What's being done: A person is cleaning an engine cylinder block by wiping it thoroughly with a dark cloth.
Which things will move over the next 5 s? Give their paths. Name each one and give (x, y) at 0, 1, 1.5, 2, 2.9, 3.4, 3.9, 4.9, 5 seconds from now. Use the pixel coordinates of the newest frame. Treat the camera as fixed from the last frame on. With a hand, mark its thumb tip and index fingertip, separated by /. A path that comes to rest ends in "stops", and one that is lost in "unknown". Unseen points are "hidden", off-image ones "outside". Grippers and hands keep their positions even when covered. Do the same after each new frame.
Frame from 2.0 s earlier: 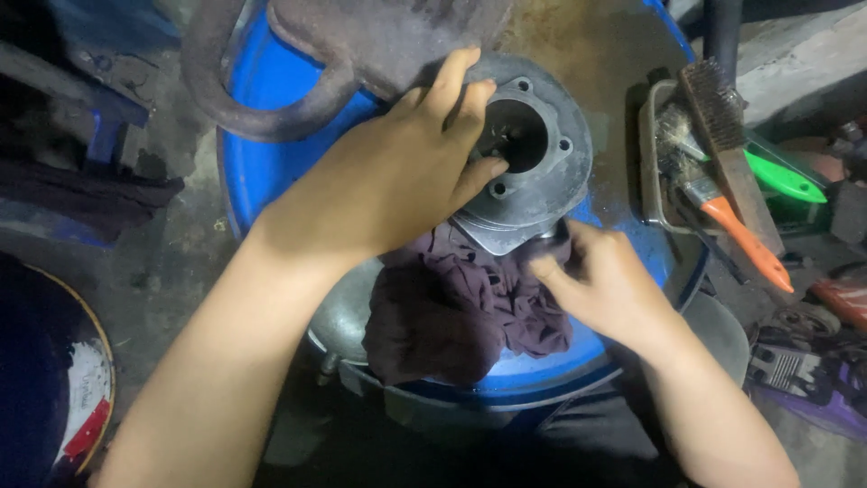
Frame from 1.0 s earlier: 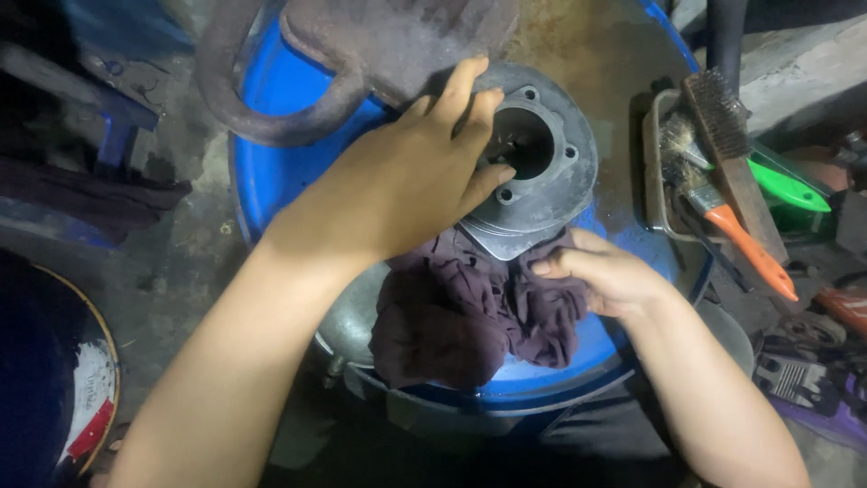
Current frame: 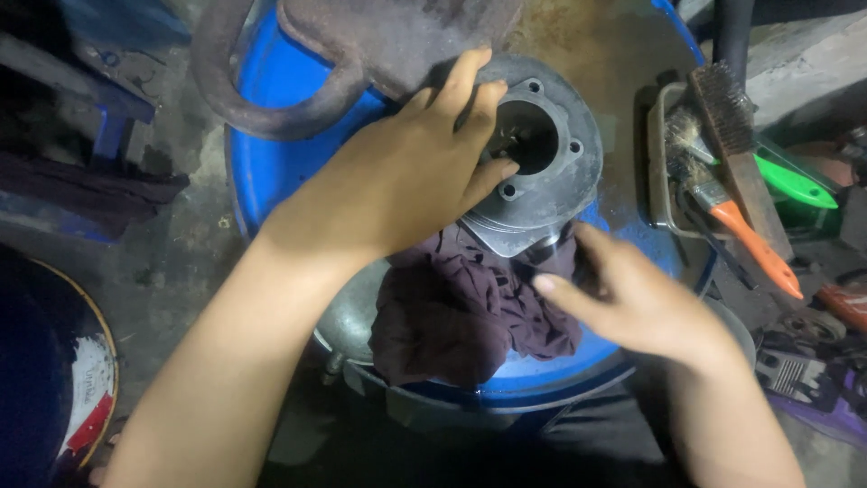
right hand: (537, 283)/(545, 265) (546, 241)/(578, 269) (534, 254)/(586, 275) (523, 257)/(581, 258) (529, 258)/(560, 236) (571, 249)/(578, 249) (565, 262)/(584, 266) (524, 255)/(581, 255) (522, 254)/(582, 258)

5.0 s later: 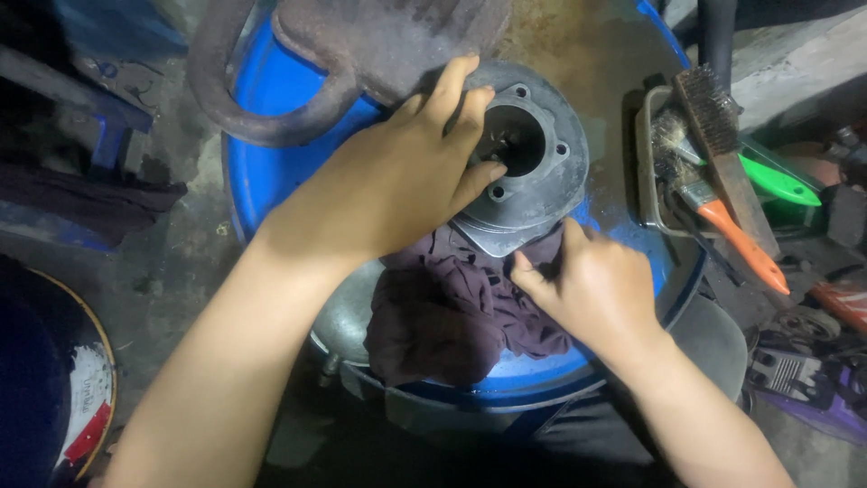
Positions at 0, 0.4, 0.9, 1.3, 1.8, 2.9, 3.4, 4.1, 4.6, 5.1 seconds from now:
right hand: (514, 255)/(573, 258) (527, 256)/(566, 246) (538, 240)/(539, 274) (519, 265)/(560, 257) (522, 268)/(573, 246) (582, 231)/(623, 178) (590, 222)/(588, 179) (596, 199)/(597, 195) (578, 234)/(572, 210) (584, 214)/(594, 208)

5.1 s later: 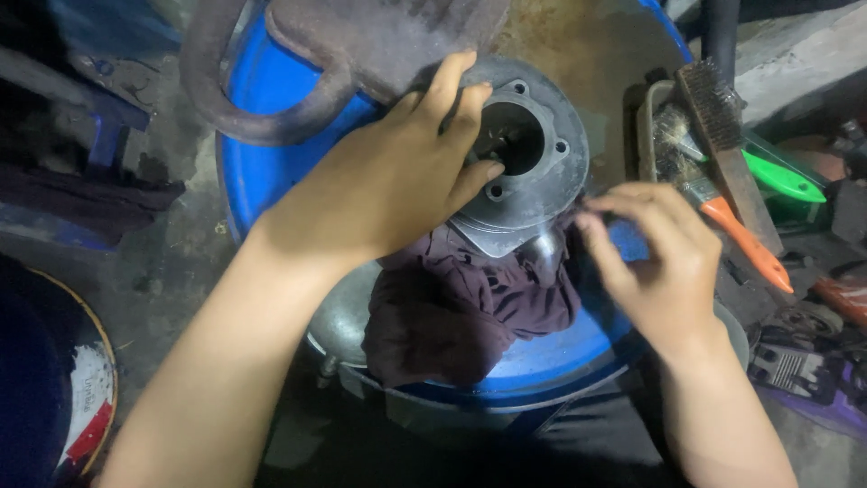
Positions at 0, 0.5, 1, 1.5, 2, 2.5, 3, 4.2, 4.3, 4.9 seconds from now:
right hand: (582, 215)/(592, 208) (584, 225)/(581, 200) (541, 265)/(541, 250) (524, 271)/(510, 246) (539, 264)/(517, 237) (560, 276)/(551, 243) (502, 279)/(486, 255) (553, 280)/(562, 242) (574, 262)/(600, 231) (607, 214)/(621, 213)

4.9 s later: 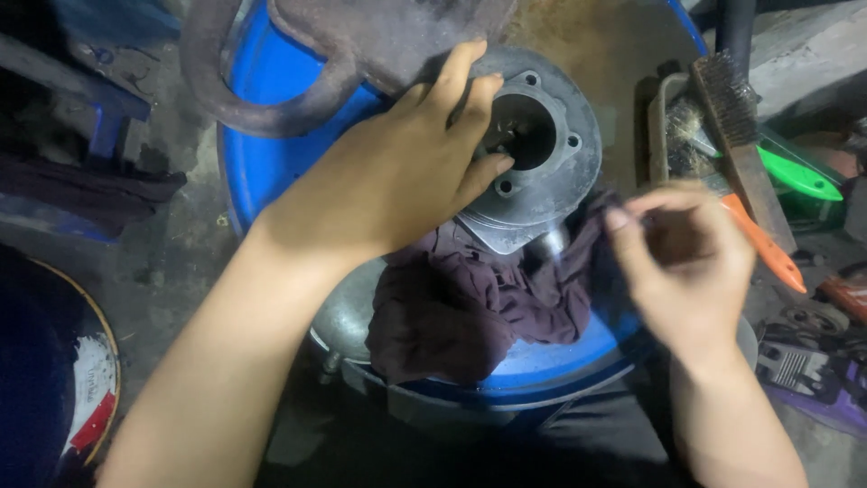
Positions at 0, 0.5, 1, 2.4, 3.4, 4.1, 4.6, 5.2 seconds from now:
right hand: (618, 209)/(633, 209) (587, 210)/(594, 189) (593, 217)/(593, 204) (565, 258)/(563, 215) (520, 269)/(515, 244) (535, 263)/(536, 243) (524, 260)/(525, 238) (524, 263)/(502, 236)

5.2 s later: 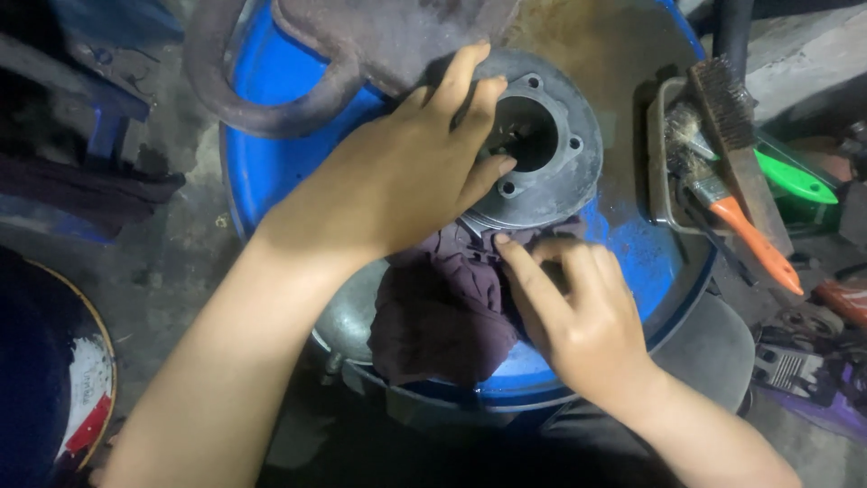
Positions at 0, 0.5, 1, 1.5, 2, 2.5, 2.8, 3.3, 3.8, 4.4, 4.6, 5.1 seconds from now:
right hand: (526, 264)/(505, 237) (543, 271)/(510, 233) (573, 266)/(555, 223) (556, 257)/(555, 234) (540, 255)/(548, 246) (527, 263)/(503, 236) (556, 263)/(529, 234) (532, 259)/(529, 233) (575, 255)/(561, 224) (581, 259)/(579, 247) (609, 258)/(581, 252) (556, 252)/(566, 236)

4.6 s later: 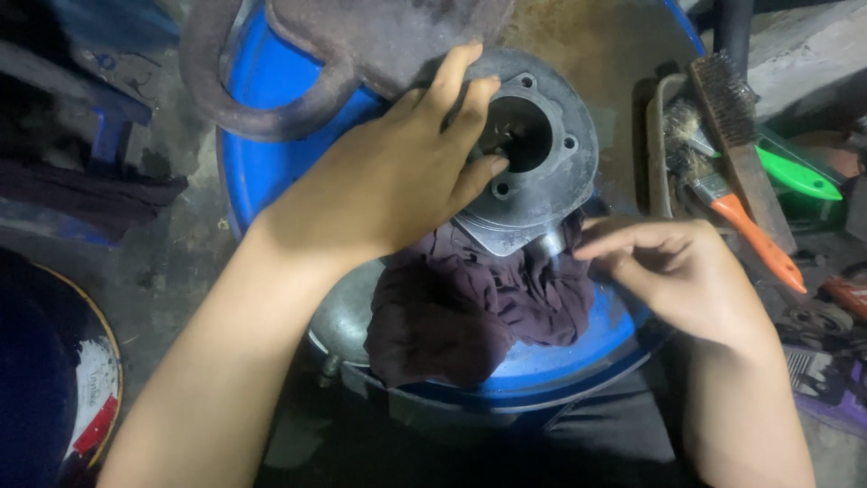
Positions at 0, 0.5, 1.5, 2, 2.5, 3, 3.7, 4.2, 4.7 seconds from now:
right hand: (608, 257)/(580, 252) (554, 252)/(564, 236) (549, 245)/(548, 259) (529, 238)/(528, 257) (536, 231)/(554, 264) (546, 247)/(540, 256) (582, 246)/(566, 235) (534, 248)/(552, 250) (532, 256)/(548, 238)

